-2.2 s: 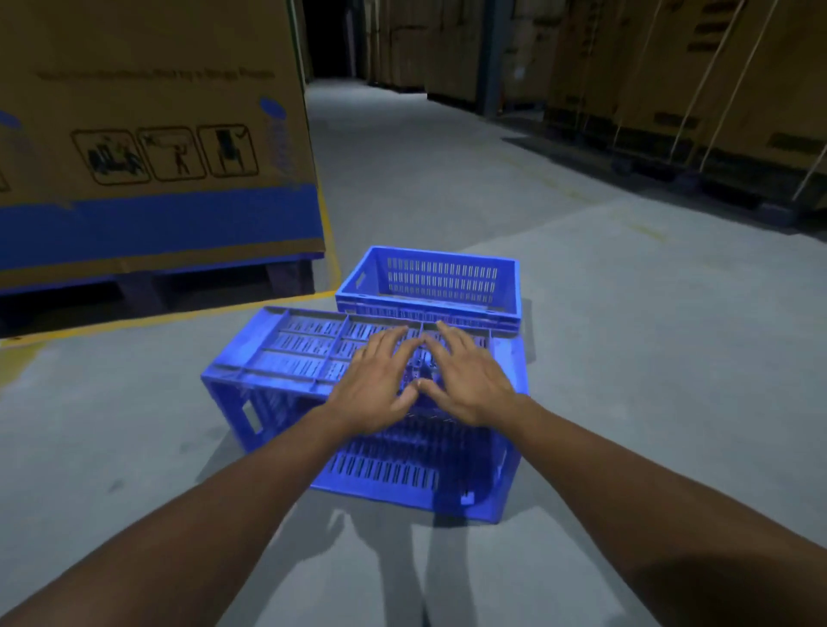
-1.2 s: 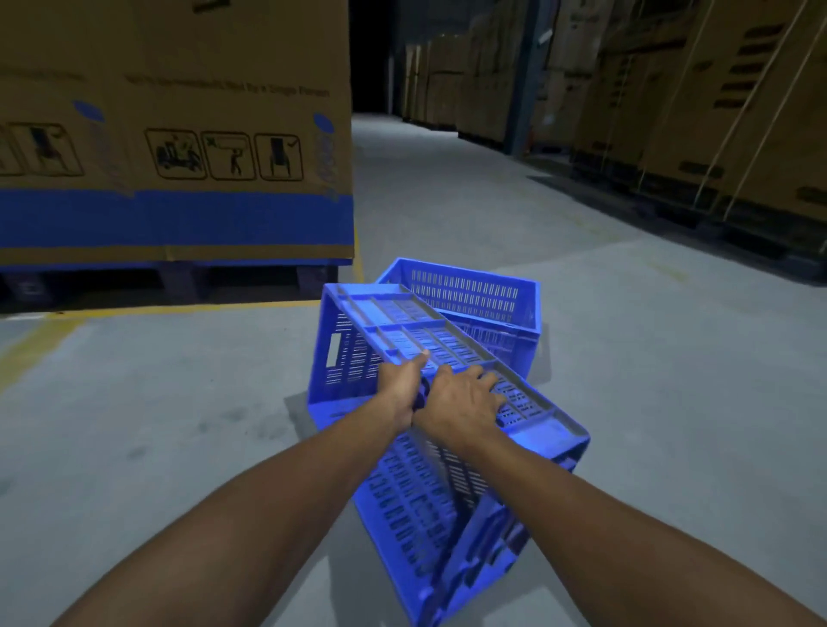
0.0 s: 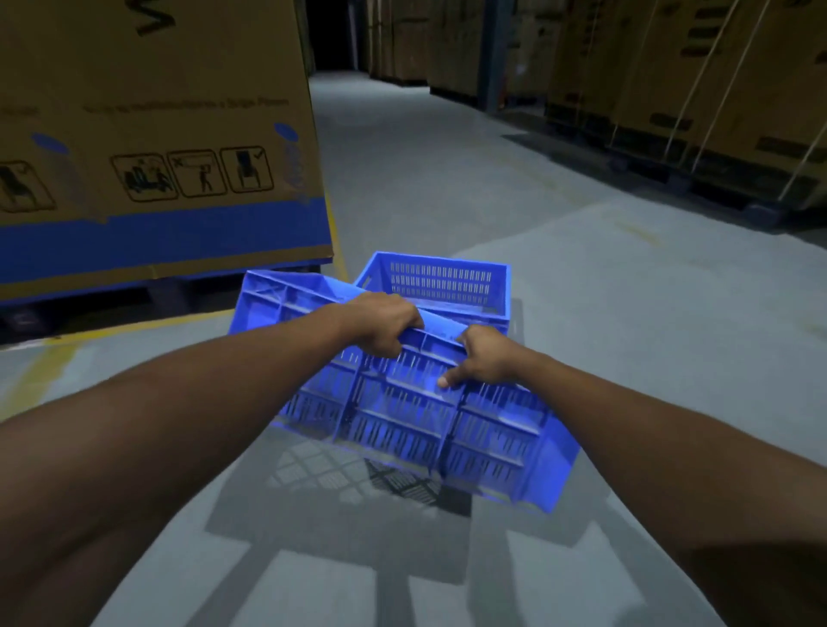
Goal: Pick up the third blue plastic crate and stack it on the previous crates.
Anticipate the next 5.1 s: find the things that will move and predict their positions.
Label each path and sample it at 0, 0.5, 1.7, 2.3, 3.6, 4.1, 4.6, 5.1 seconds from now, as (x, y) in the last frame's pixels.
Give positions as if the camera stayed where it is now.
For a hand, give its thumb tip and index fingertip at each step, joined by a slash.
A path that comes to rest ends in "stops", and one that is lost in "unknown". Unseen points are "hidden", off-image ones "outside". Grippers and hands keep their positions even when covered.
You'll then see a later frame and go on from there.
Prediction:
blue plastic crate: (401, 388) outside hidden outside outside outside outside outside
left hand: (393, 347)/(405, 341) outside outside outside outside outside outside outside
right hand: (437, 387)/(459, 368) outside outside outside outside outside outside outside

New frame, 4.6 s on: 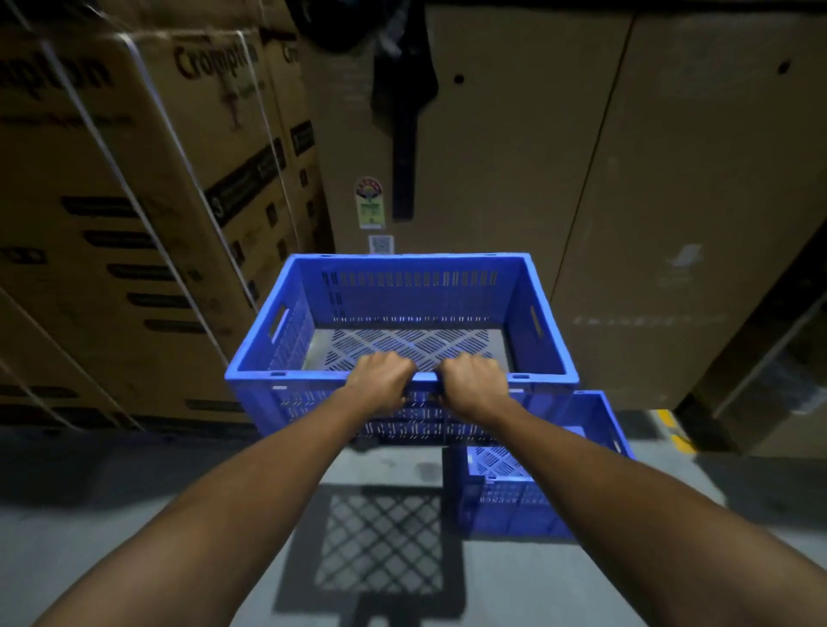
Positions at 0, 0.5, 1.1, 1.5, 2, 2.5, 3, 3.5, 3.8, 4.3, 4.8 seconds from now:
blue plastic crate: (403, 343) (399, 422) (429, 437) (460, 434) (481, 431) (527, 430) (549, 429) (562, 432) (564, 434) stops
left hand: (401, 390)/(402, 378) (408, 453)/(405, 445) (439, 453)/(442, 445) (467, 450)/(471, 439) (487, 448)/(487, 436) (533, 448)/(533, 436) (555, 448)/(555, 436) (569, 449)/(568, 436) (580, 441)/(559, 425) (567, 425)/(549, 438) (571, 432)/(552, 434)
right hand: (436, 387)/(443, 376) (427, 452)/(430, 439) (454, 450)/(458, 434) (481, 446)/(487, 435) (502, 445)/(510, 433) (548, 446)/(558, 436) (571, 447)/(581, 436) (585, 449)/(596, 437) (580, 441)/(584, 434) (592, 425)/(596, 438) (590, 429)/(592, 427)

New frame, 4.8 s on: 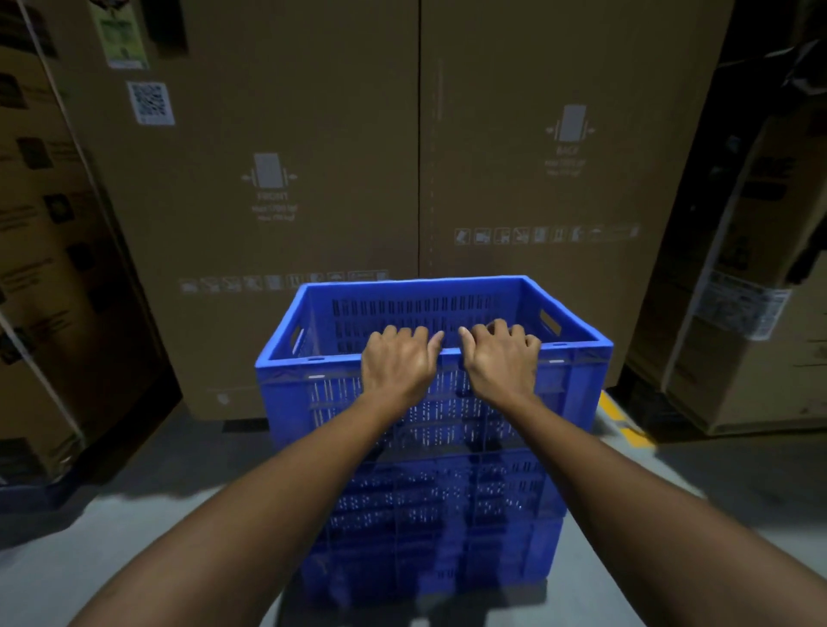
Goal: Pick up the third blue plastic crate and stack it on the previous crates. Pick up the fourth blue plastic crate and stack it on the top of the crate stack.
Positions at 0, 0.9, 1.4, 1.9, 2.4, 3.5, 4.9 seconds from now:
left hand: (436, 335)/(414, 355) outside unknown
right hand: (467, 330)/(478, 343) outside unknown

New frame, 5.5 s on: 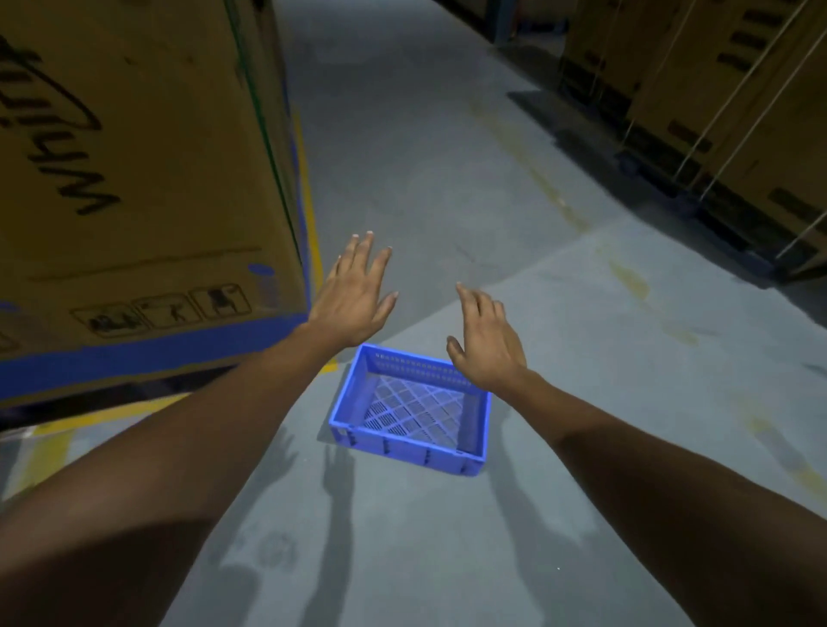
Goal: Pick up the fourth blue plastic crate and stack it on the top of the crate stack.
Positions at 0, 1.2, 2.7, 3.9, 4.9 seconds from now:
blue plastic crate: (413, 410) (414, 414) (487, 222) outside outside
left hand: (394, 291)/(382, 247) (393, 439)/(392, 430) (445, 244)/(451, 234) outside outside
right hand: (450, 337)/(464, 283) (426, 445)/(425, 437) (539, 262)/(532, 245) outside outside

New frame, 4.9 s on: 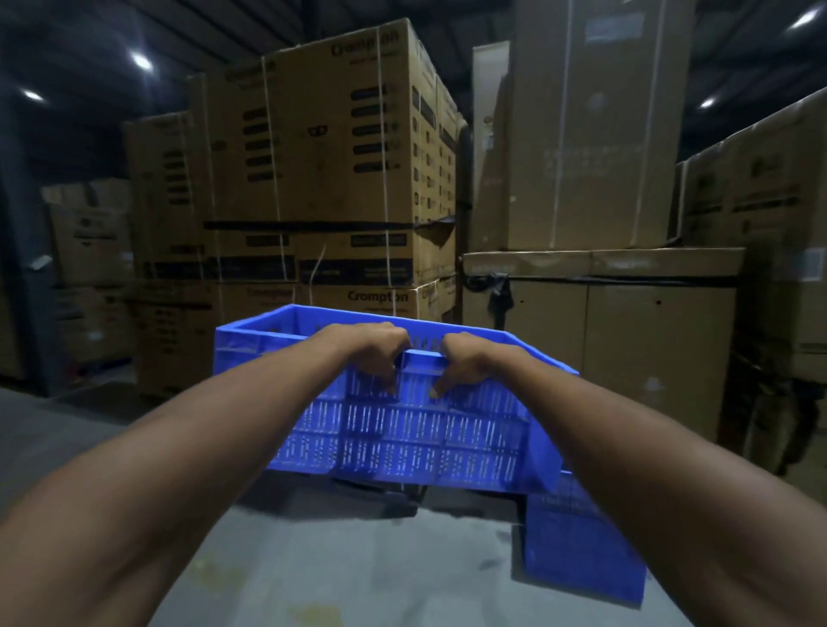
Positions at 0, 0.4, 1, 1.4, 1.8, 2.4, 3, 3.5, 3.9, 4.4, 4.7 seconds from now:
blue plastic crate: (398, 398) (405, 354) (465, 309) (472, 317) (479, 329) (501, 382) (513, 421) (533, 422) (550, 425) (575, 427) (584, 427)
left hand: (395, 394)/(396, 373) (417, 366)/(413, 344) (468, 319)/(468, 309) (476, 326)/(474, 318) (482, 340)/(480, 334) (504, 396)/(505, 392) (515, 438)/(515, 435) (536, 439)/(537, 437) (553, 441)/(555, 439) (577, 443)/(579, 441) (587, 444)/(589, 441)
right hand: (431, 397)/(441, 368) (430, 360)/(443, 344) (481, 318)/(489, 307) (487, 325)/(493, 316) (491, 338)/(494, 334) (513, 395)/(515, 392) (526, 433)/(526, 432) (546, 438)/(552, 436) (564, 440)/(571, 438) (588, 444)/(595, 442) (599, 446)/(606, 443)

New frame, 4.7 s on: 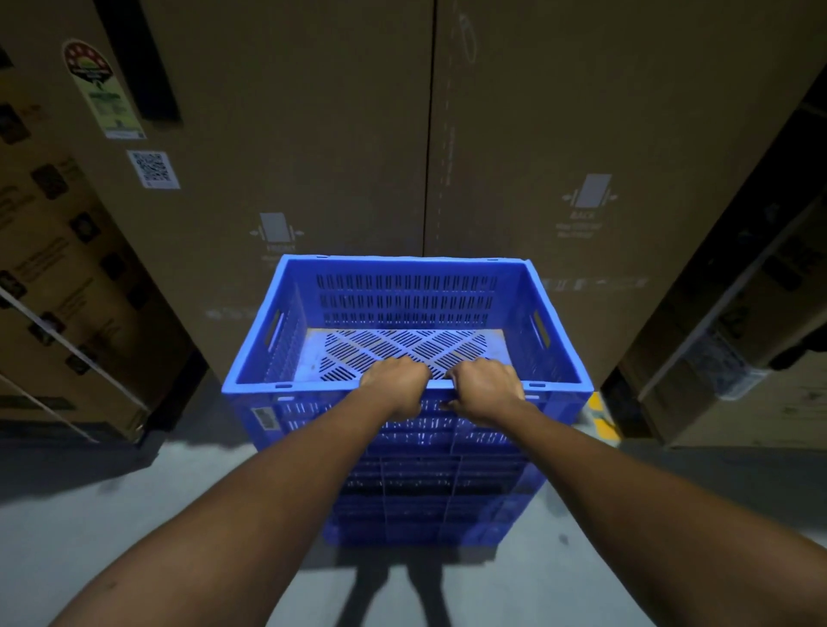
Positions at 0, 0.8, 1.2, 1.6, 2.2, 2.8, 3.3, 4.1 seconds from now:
blue plastic crate: (407, 346) (415, 345) (424, 347) (427, 347) (410, 345) (406, 343) (406, 341) (415, 348)
left hand: (409, 395)/(415, 387) (416, 393)/(428, 379) (425, 398)/(437, 382) (427, 400)/(436, 386) (341, 354)/(340, 331) (302, 346)/(295, 326) (304, 343)/(297, 323) (523, 357)/(485, 340)
right hand: (439, 400)/(459, 390) (451, 398)/(465, 387) (458, 400)/(469, 385) (456, 401)/(467, 384) (360, 394)/(382, 376) (302, 365)/(321, 389) (303, 363)/(318, 380) (512, 374)/(521, 389)

